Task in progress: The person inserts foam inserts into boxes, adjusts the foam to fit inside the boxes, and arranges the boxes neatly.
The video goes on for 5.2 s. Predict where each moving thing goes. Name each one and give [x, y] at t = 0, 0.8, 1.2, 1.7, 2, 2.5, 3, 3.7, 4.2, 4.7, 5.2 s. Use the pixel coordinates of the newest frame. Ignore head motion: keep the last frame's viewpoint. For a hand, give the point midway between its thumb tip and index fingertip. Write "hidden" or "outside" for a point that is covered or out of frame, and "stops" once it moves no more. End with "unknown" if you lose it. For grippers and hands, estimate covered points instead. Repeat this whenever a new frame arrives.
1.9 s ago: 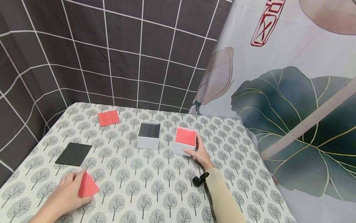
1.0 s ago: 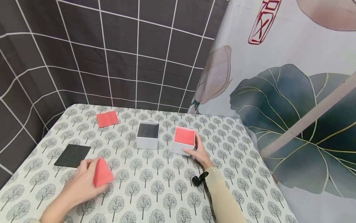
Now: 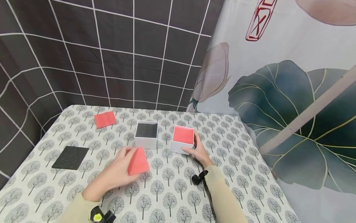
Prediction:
red foam square: [137, 162] [156, 155] [162, 151] [171, 145] [175, 141] [183, 138] stops
left hand: [140, 161] [160, 154] [167, 151] [175, 145] [179, 141] [187, 138] [191, 135] [192, 135] [192, 136] [186, 130] [180, 130]

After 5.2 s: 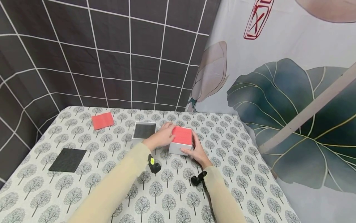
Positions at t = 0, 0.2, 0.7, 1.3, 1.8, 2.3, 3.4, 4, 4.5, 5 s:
left hand: [178, 131] [177, 131] [177, 131] [191, 135] [192, 136] [189, 135] [151, 136] [116, 125] [105, 125] [104, 125]

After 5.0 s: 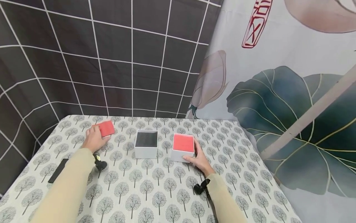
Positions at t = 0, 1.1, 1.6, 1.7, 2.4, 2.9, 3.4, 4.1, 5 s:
red foam square: [105, 129] [107, 130] [107, 132] [106, 133] [110, 132] [119, 128] [135, 125] [161, 130] [184, 141]
left hand: [104, 132] [107, 130] [107, 135] [106, 136] [111, 134] [120, 129] [137, 126] [164, 131] [188, 142]

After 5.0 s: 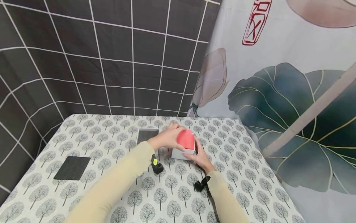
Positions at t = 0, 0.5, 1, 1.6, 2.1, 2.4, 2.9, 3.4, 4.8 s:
left hand: [188, 140] [191, 141] [194, 140] [193, 141] [194, 141] [183, 131] [180, 137] [178, 141] [140, 127]
right hand: [191, 144] [191, 144] [191, 144] [191, 144] [191, 145] [191, 144] [191, 144] [192, 145] [165, 139]

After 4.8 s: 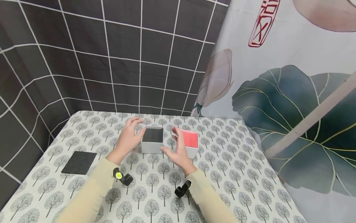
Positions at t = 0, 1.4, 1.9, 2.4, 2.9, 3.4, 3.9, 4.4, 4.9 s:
black foam square: [79, 163] [85, 158] [85, 158] [87, 158] [94, 151] [109, 142] [124, 135] [137, 131] [148, 130]
left hand: [146, 125] [90, 157] [83, 160] [84, 160] [92, 152] [107, 143] [124, 135] [139, 131] [149, 131]
right hand: [170, 138] [161, 137] stops

